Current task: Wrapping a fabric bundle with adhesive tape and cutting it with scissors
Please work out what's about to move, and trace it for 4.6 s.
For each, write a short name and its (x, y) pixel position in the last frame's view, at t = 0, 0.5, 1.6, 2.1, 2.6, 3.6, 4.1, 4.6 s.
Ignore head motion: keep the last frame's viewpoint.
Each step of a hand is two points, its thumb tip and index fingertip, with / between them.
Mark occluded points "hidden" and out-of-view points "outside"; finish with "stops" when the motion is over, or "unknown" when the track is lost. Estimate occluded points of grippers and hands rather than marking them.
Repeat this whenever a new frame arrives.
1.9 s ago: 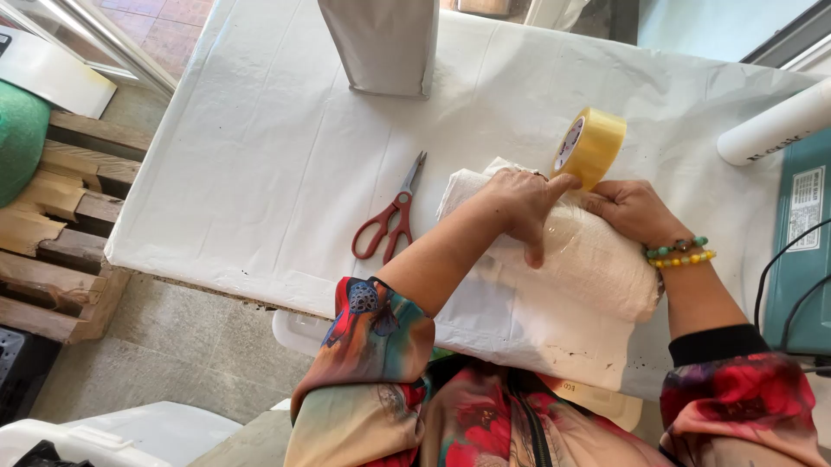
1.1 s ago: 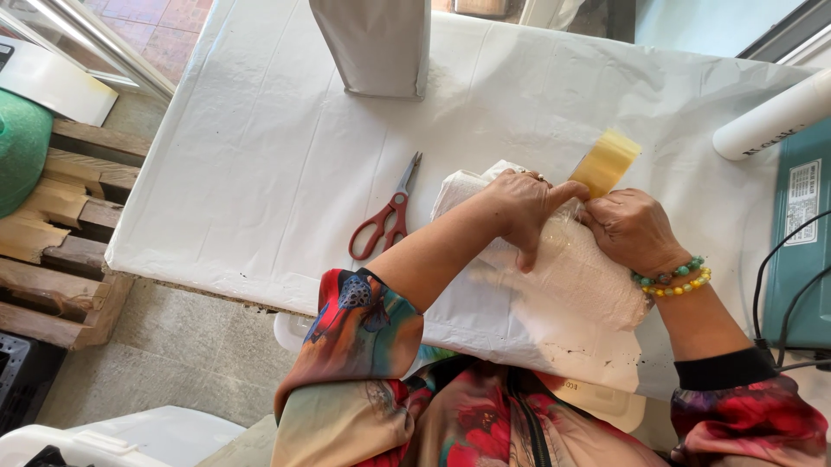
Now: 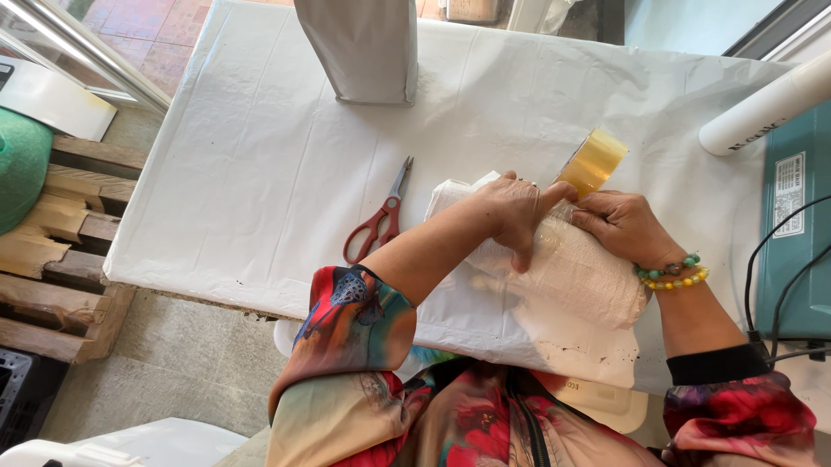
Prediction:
roll of yellowish clear adhesive tape: (592, 163) (592, 163) (592, 163) (567, 153) (548, 144) (560, 190) stops
rolled cream fabric bundle: (540, 253) (542, 252) (541, 249) (551, 235) (618, 198) (493, 195) (486, 193) (493, 193)
left hand: (519, 273)/(567, 203) (519, 273)/(567, 204) (520, 274)/(560, 200) (518, 266)/(549, 187) (536, 209)/(555, 169) (450, 175)/(484, 208) (489, 196)/(432, 127) (515, 235)/(494, 139)
right hand: (567, 212)/(576, 217) (574, 221)/(575, 220) (617, 194)/(603, 192) (717, 197)/(607, 180) (674, 269)/(713, 244) (516, 200)/(526, 159) (517, 216)/(515, 178) (524, 223)/(525, 195)

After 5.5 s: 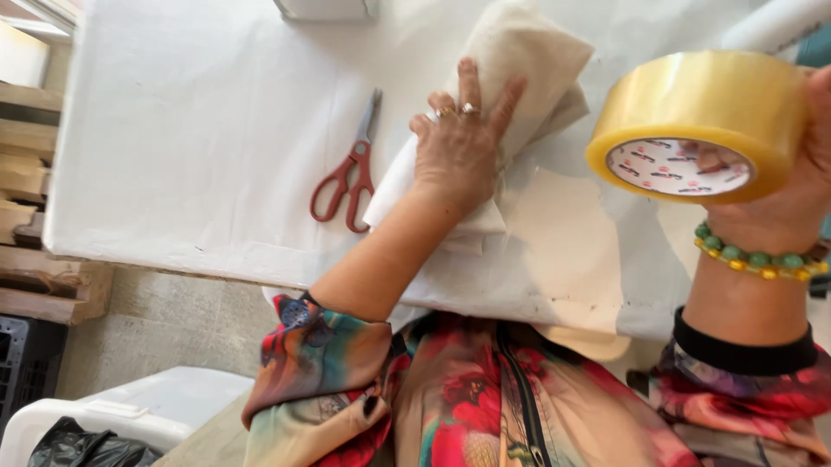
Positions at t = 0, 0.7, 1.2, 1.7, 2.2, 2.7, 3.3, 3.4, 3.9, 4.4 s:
roll of yellowish clear adhesive tape: (695, 126) (665, 151) (659, 171) (659, 171) (659, 171) (659, 171) (659, 171) (659, 171) (661, 173) (755, 170)
rolled cream fabric bundle: (483, 127) (485, 144) (485, 144) (486, 147) (487, 134) (478, 131) (482, 139) (478, 141) (497, 166) (489, 166)
left hand: (495, 153)/(517, 79) (489, 156)/(518, 77) (498, 159)/(519, 81) (497, 172)/(520, 82) (503, 186)/(523, 83) (498, 131)/(514, 73) (505, 128)/(454, 103) (511, 137)/(465, 107) (534, 188)/(542, 181) (530, 246)/(537, 218)
right hand: (825, 86)/(756, 91) (712, 126)/(717, 172) (567, 194)/(581, 171) (517, 179)/(515, 182) (505, 152)/(506, 155) (505, 101)/(519, 84) (510, 92)/(527, 39) (520, 106)/(557, 40) (609, 218)/(661, 177) (682, 215)/(725, 208)

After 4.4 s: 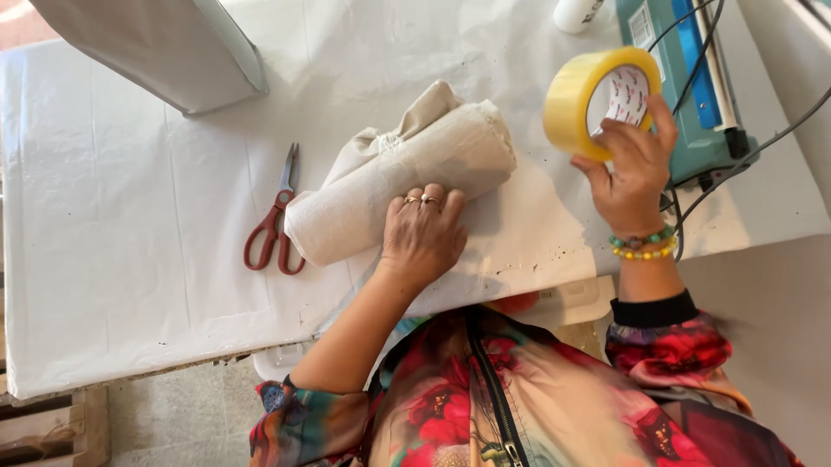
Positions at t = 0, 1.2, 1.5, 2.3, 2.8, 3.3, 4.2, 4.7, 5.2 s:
roll of yellowish clear adhesive tape: (601, 102) (473, 175) (487, 215) (317, 304) (280, 266) (374, 241) (506, 266) (489, 265) (470, 240)
left hand: (460, 231)/(452, 204) (458, 198)/(440, 160) (438, 252)/(401, 188) (253, 346)/(285, 307) (269, 301)/(283, 268) (339, 267)/(357, 238) (441, 276)/(449, 224) (450, 302)/(435, 245) (419, 274)/(431, 207)
right hand: (565, 158)/(597, 141) (493, 235)/(493, 201) (545, 227)/(526, 204) (379, 257)/(334, 250) (292, 332)/(313, 255) (360, 307)/(385, 265) (498, 298)/(538, 254) (480, 292)/(525, 276) (446, 275)/(499, 281)

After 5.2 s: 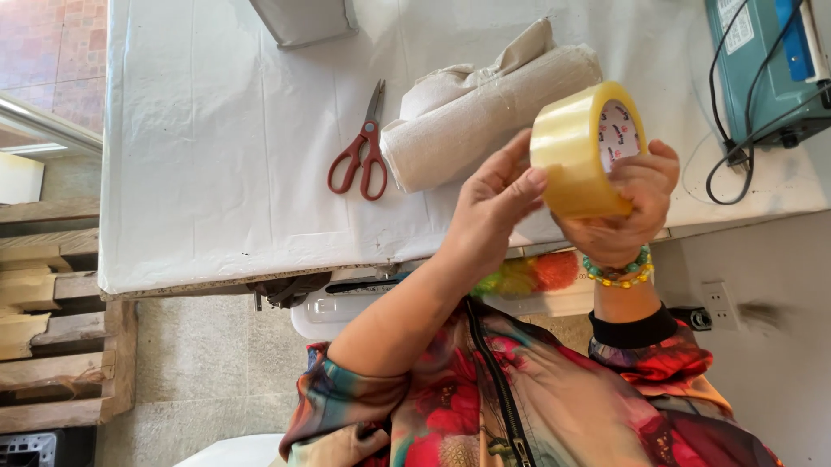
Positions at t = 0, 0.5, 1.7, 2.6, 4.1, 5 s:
roll of yellowish clear adhesive tape: (587, 150) (553, 134) (524, 148) (511, 143) (537, 164) (547, 175)
left hand: (539, 176)/(536, 130) (532, 159)/(536, 131) (492, 124)/(485, 141) (478, 111)/(474, 133) (519, 175)/(515, 145) (521, 156)/(534, 141)
right hand: (555, 187)/(614, 190) (574, 193)/(592, 143) (570, 102)/(558, 108) (555, 103)/(535, 114) (584, 133)/(562, 133) (587, 137)/(569, 158)

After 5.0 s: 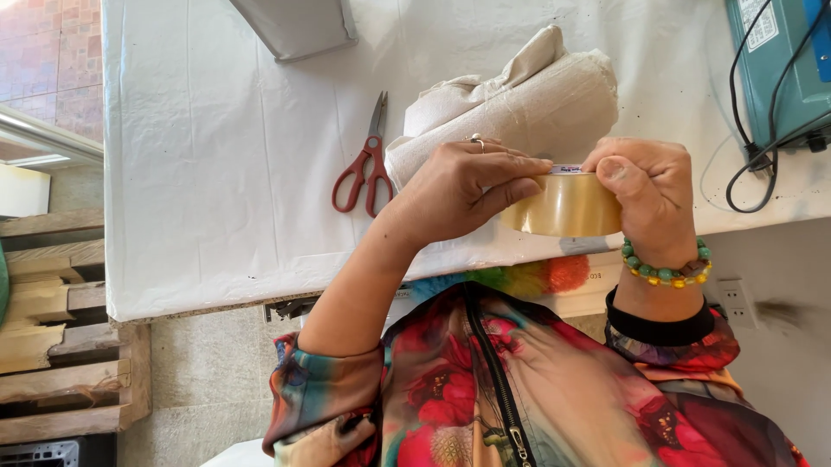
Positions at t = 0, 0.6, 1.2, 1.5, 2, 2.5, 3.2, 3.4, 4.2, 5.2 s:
roll of yellowish clear adhesive tape: (562, 201) (560, 204) (550, 203) (546, 203) (524, 197) (521, 196) (545, 195) (551, 198) (553, 217) (672, 153)
left hand: (534, 186)/(548, 169) (509, 179)/(533, 180) (529, 184)/(534, 180) (512, 177)/(514, 186) (511, 166)/(509, 172) (519, 223)/(514, 169) (522, 236)/(519, 170) (509, 207)/(519, 174) (469, 192)/(507, 185) (580, 152)/(624, 130)
right hand: (604, 161)/(583, 179) (590, 162)/(584, 190) (569, 161)/(588, 195) (559, 160)/(588, 194) (538, 155)/(547, 188) (547, 161)/(525, 170) (596, 171)/(573, 171) (602, 170)/(574, 171) (606, 191)/(576, 191) (738, 114)/(694, 129)

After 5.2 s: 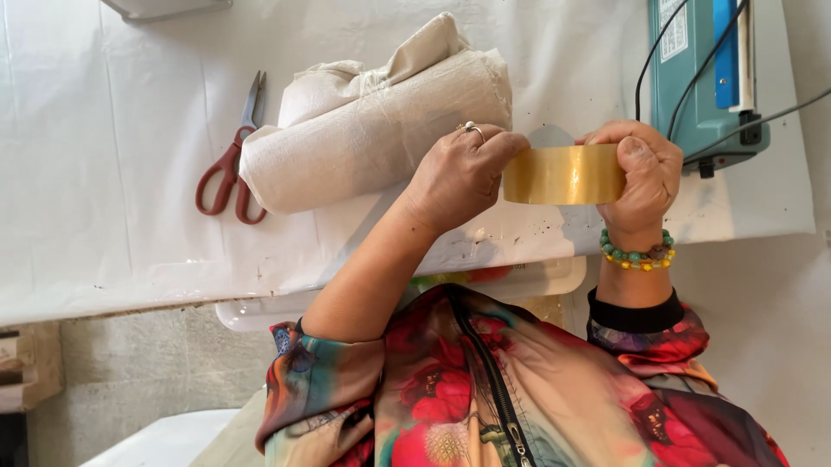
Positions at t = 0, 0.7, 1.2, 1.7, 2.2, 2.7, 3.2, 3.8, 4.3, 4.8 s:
roll of yellowish clear adhesive tape: (564, 174) (570, 170) (562, 178) (562, 171) (557, 175) (548, 174) (546, 179) (558, 171) (520, 184) (510, 182)
left hand: (476, 163)/(518, 144) (513, 153)/(524, 146) (488, 149)/(502, 156) (507, 147)/(517, 136) (483, 132)/(493, 150) (519, 160)/(526, 121) (533, 159)/(538, 149) (519, 229)/(537, 150) (491, 214)/(512, 166) (488, 209)/(507, 164)
right hand: (628, 141)/(590, 149) (628, 136)/(596, 151) (622, 140)/(585, 163) (625, 145)/(594, 153) (616, 151)/(587, 158) (605, 151)/(583, 153) (599, 150)/(577, 158) (631, 137)/(588, 149) (531, 159)/(529, 145) (545, 147)/(536, 160)

